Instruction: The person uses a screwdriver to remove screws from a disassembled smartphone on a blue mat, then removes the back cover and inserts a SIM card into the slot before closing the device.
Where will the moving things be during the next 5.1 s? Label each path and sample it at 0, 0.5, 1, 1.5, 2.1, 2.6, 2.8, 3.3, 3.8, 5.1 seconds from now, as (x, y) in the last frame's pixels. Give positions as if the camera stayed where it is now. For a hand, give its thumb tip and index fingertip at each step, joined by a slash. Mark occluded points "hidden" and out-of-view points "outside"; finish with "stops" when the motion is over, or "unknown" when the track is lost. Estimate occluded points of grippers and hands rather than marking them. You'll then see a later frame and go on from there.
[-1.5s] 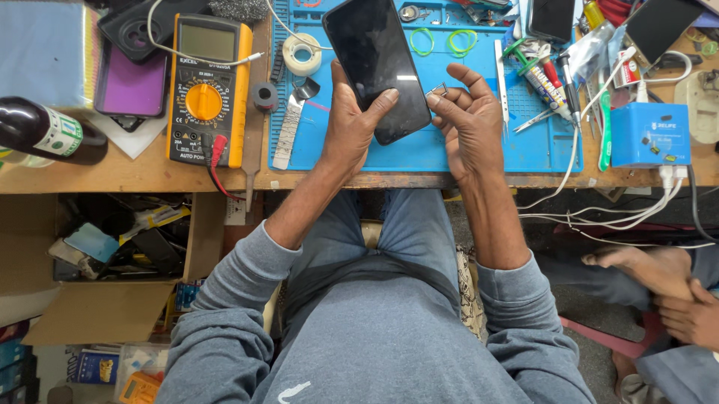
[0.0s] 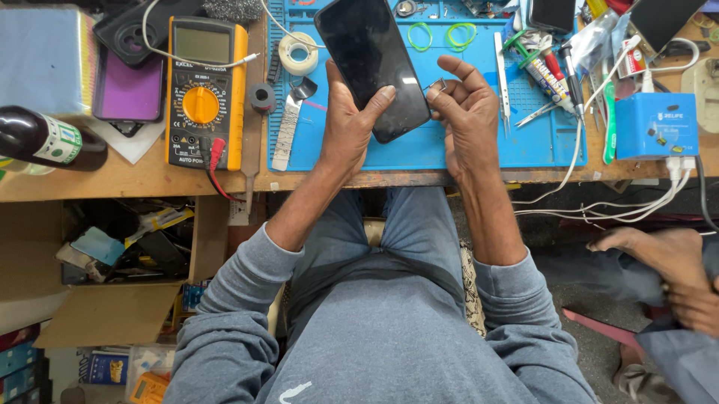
black smartphone: (372, 65) (347, 65) (344, 56) (355, 61) (362, 71) (339, 63) (342, 60) (353, 65) (361, 67) (380, 77)
SIM card tray: (436, 88) (405, 56) (408, 62) (417, 77) (425, 89) (406, 66) (407, 69) (418, 79) (423, 86) (433, 103)
small white SIM card: hidden (399, 126) hidden hidden hidden hidden hidden hidden (422, 98) (426, 109)
left hand: (392, 92)/(356, 42) (356, 75)/(314, 40) (360, 74)/(325, 39) (372, 82)/(330, 37) (377, 87)/(342, 43) (356, 73)/(321, 42) (358, 75)/(326, 42) (370, 80)/(336, 42) (379, 84)/(338, 38) (392, 98)/(349, 46)
right hand: (427, 93)/(439, 62) (409, 127)/(404, 117) (396, 135)/(399, 127) (437, 73)/(432, 59) (442, 79)/(437, 69) (398, 133)/(401, 125) (426, 119)/(425, 107) (449, 91)/(449, 89) (422, 98)/(456, 55) (426, 111)/(431, 69)

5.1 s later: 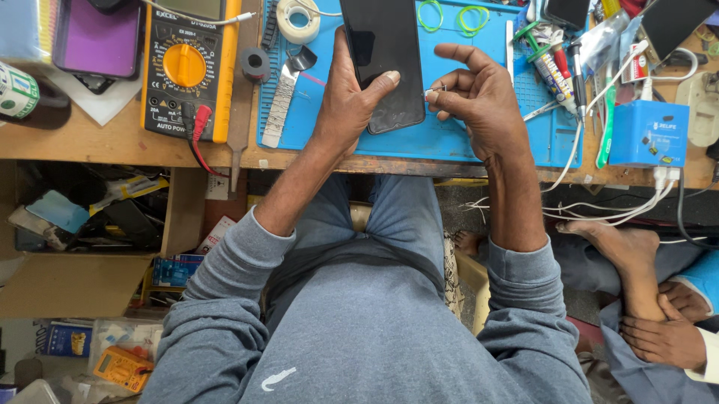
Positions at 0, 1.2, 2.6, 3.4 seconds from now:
black smartphone: (383, 54) (385, 59) (457, 55) (417, 101)
left hand: (394, 79)/(353, 15) (395, 81)/(366, 17) (401, 103)/(402, 73) (384, 101)/(390, 82)
right hand: (429, 97)/(437, 52) (426, 98)/(429, 80) (468, 78)/(479, 64) (424, 107)/(435, 83)

